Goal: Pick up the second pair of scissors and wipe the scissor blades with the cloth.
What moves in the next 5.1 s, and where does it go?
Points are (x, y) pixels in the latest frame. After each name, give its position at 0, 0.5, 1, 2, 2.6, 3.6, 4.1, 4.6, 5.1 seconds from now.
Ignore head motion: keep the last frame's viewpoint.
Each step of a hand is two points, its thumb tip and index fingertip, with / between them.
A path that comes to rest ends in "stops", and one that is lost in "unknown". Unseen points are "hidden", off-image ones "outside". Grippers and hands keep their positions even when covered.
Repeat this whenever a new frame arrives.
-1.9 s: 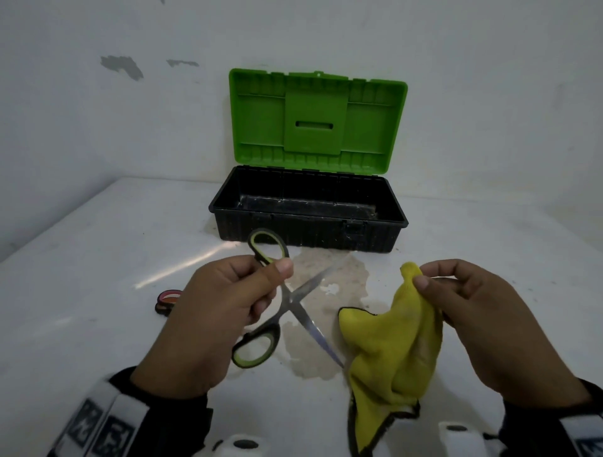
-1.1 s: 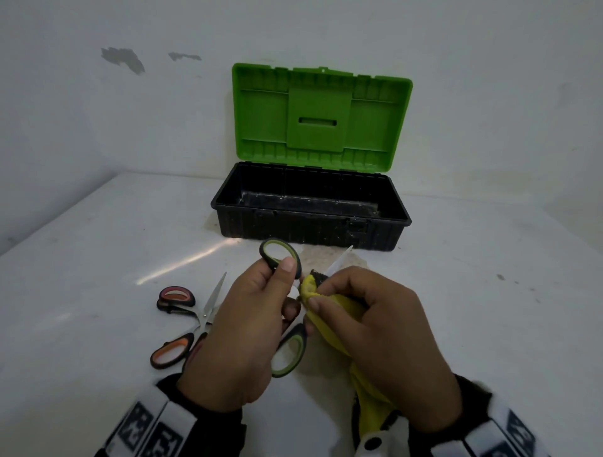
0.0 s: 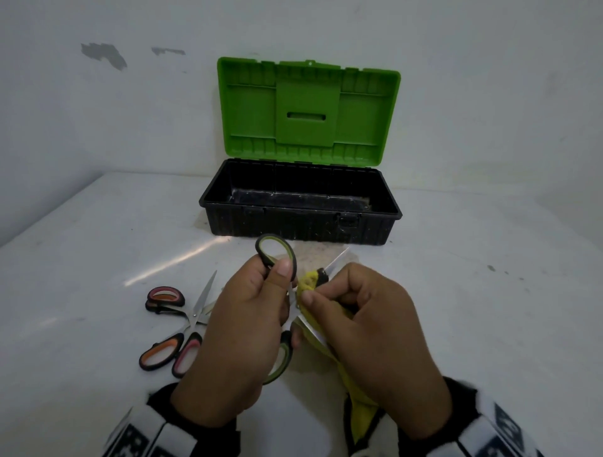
green and black handled scissors: (297, 304) (304, 306) (308, 309) (312, 310) (315, 301) (313, 286) (316, 271) (314, 269) (323, 291)
yellow cloth: (351, 377) (358, 352) (366, 332) (355, 364) (357, 364) (356, 353) (350, 370) (353, 379) (360, 357)
left hand: (283, 257)/(298, 285) (292, 258)/(306, 287) (300, 262)/(309, 289) (287, 265)/(319, 279) (298, 255)/(331, 282) (301, 252)/(315, 295) (318, 247)/(319, 296) (308, 263)/(319, 297) (314, 260)/(315, 279)
right hand: (303, 295)/(313, 307) (331, 266)/(340, 281) (360, 243)/(366, 257) (331, 282)/(337, 287) (330, 283)/(336, 290) (332, 292)/(333, 287) (328, 293)/(319, 281) (326, 291)/(311, 271) (354, 279)/(342, 265)

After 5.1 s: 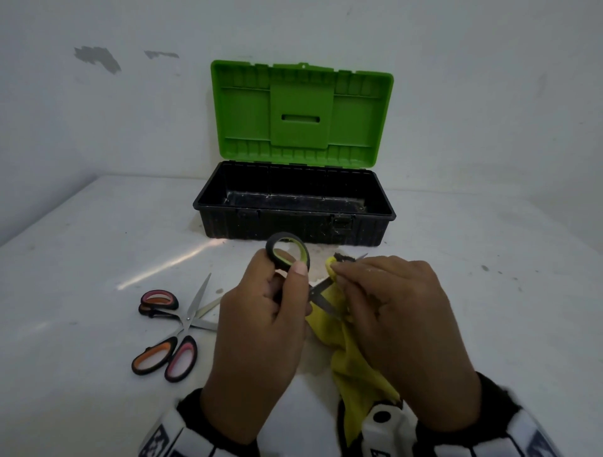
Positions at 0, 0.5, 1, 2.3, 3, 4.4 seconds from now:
green and black handled scissors: (313, 293) (310, 288) (304, 271) (316, 242) (308, 273) (303, 277)
yellow cloth: (351, 358) (349, 357) (339, 365) (346, 336) (349, 344) (335, 344)
left hand: (303, 262)/(305, 281) (303, 265)/(303, 281) (301, 261)/(302, 275) (324, 246)/(318, 256) (286, 238)/(294, 264) (282, 239)/(292, 267)
right hand: (344, 280)/(333, 266) (343, 286)/(331, 267) (325, 291)/(314, 278) (333, 239)/(338, 253) (324, 268)/(330, 269) (317, 278)/(321, 279)

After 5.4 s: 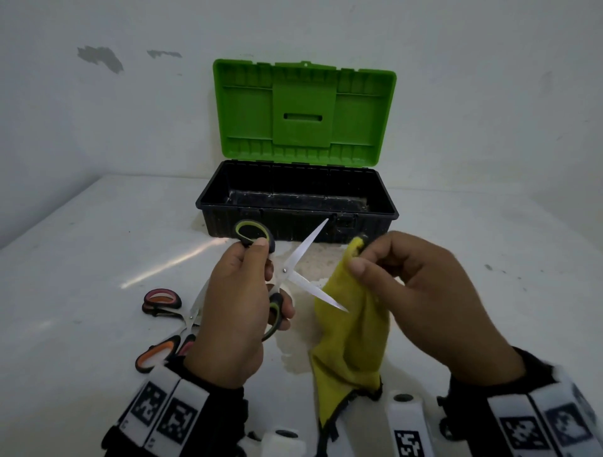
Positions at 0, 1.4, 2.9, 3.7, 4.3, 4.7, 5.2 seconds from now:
green and black handled scissors: (285, 270) (307, 313) (319, 316) (322, 282) (316, 283) (316, 276) (278, 245)
yellow cloth: (349, 339) (370, 359) (387, 354) (390, 340) (375, 352) (380, 351) (412, 335)
left hand: (261, 237)/(272, 261) (309, 265)/(312, 292) (306, 271)/(318, 297) (293, 244)/(311, 268) (293, 245)/(307, 270) (282, 239)/(304, 260) (236, 220)/(259, 232)
right hand: (352, 267)/(359, 275) (339, 292)/(336, 282) (377, 299)/(375, 315) (373, 271)/(357, 283) (318, 296)/(317, 316) (344, 291)/(340, 302) (408, 265)/(406, 282)

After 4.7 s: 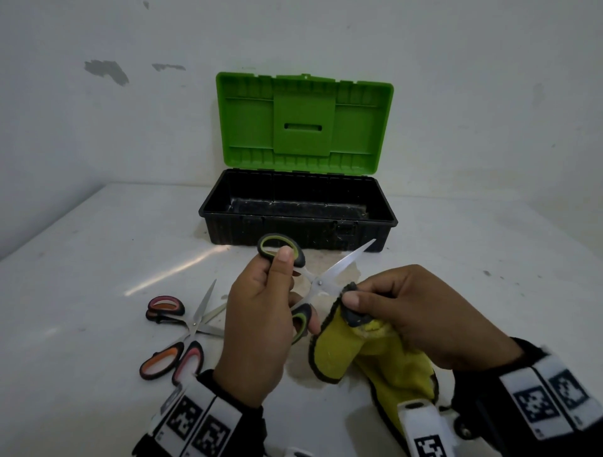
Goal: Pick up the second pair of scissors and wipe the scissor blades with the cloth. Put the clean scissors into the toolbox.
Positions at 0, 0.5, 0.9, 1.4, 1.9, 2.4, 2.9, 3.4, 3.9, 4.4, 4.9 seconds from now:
green and black handled scissors: (318, 283) (281, 253) (301, 251) (320, 244) (322, 242) (293, 263) (285, 257) (264, 177) (254, 201) (254, 206) (259, 206)
yellow cloth: (382, 358) (413, 342) (407, 352) stops
left hand: (285, 247)/(306, 268) (241, 229)/(263, 240) (264, 230)/(285, 242) (282, 238)/(292, 238) (304, 274)/(302, 275) (264, 266)/(266, 256) (250, 247)/(252, 239) (225, 211)/(195, 182) (234, 216)/(223, 185) (233, 219)/(212, 190) (222, 236)/(200, 221)
right hand: (346, 297)/(342, 309) (408, 272)/(407, 289) (371, 282)/(370, 274) (326, 277)/(321, 292) (331, 268)/(328, 281) (342, 237)/(305, 282) (304, 273)/(278, 285) (268, 193)/(268, 195) (256, 210)/(254, 205) (253, 206)/(259, 208) (261, 204)/(263, 220)

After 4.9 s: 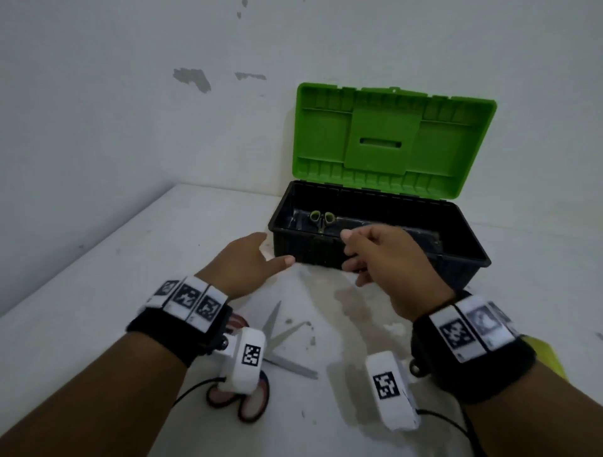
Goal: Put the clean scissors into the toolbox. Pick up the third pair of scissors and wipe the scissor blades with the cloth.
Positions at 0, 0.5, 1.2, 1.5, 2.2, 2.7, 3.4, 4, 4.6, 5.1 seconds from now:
yellow cloth: (542, 358) (542, 358) (542, 358) (542, 358) (505, 428) (520, 440) (484, 451) outside outside (485, 426)
pink and black handled scissors: (263, 353) (263, 353) (284, 357) (333, 337) (409, 358) (426, 334) (420, 357) (434, 366) (431, 374) (424, 368)
left hand: (294, 257)/(269, 235) (246, 327)/(235, 292) (269, 341)/(255, 351) (304, 319)/(299, 338) (380, 354)/(394, 358) (397, 358)/(419, 355) (436, 385)/(414, 390) (458, 395)/(421, 404) (447, 396)/(424, 418) (437, 392)/(407, 409)
right hand: (345, 230)/(344, 246) (382, 370)/(379, 384) (453, 409)/(447, 425) (542, 383)/(550, 407) (552, 376)/(557, 393) (544, 356)/(545, 357) (447, 373)/(436, 348) (453, 363)/(461, 370) (468, 352)/(496, 380) (495, 325)/(509, 353)

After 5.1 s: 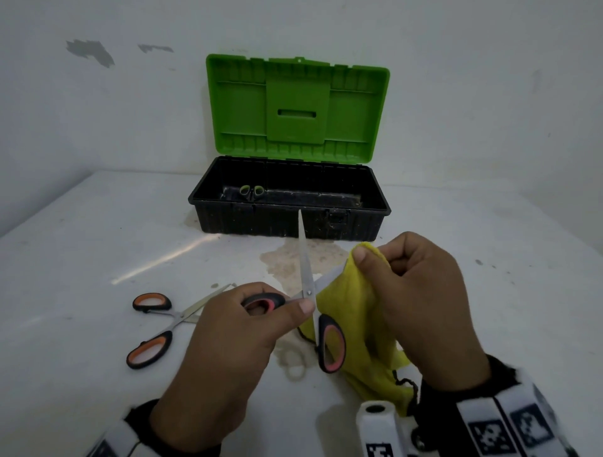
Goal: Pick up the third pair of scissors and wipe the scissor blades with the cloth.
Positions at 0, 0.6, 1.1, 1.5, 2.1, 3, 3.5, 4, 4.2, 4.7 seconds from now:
yellow cloth: (360, 330) (339, 337) (338, 371) (331, 360) (317, 339) (303, 342) (303, 352) (309, 356) (317, 356) (318, 353)
pink and black handled scissors: (309, 292) (303, 270) (313, 276) (328, 254) (288, 253) (293, 256) (289, 265) (287, 266) (282, 263) (293, 267)
left hand: (312, 305)/(291, 325) (306, 281)/(267, 302) (316, 281)/(295, 308) (298, 275)/(309, 270) (253, 242)/(274, 247) (270, 242)/(289, 251) (274, 242)/(282, 267) (275, 245)/(283, 270) (266, 243)/(276, 264) (275, 245)/(285, 267)
right hand: (361, 248)/(372, 268) (356, 245)/(366, 254) (321, 271)/(321, 272) (338, 244)/(341, 253) (317, 252)/(310, 240) (315, 268)/(303, 252) (308, 274)/(306, 260) (305, 305)/(297, 288) (326, 271)/(320, 264) (302, 281)/(303, 274)

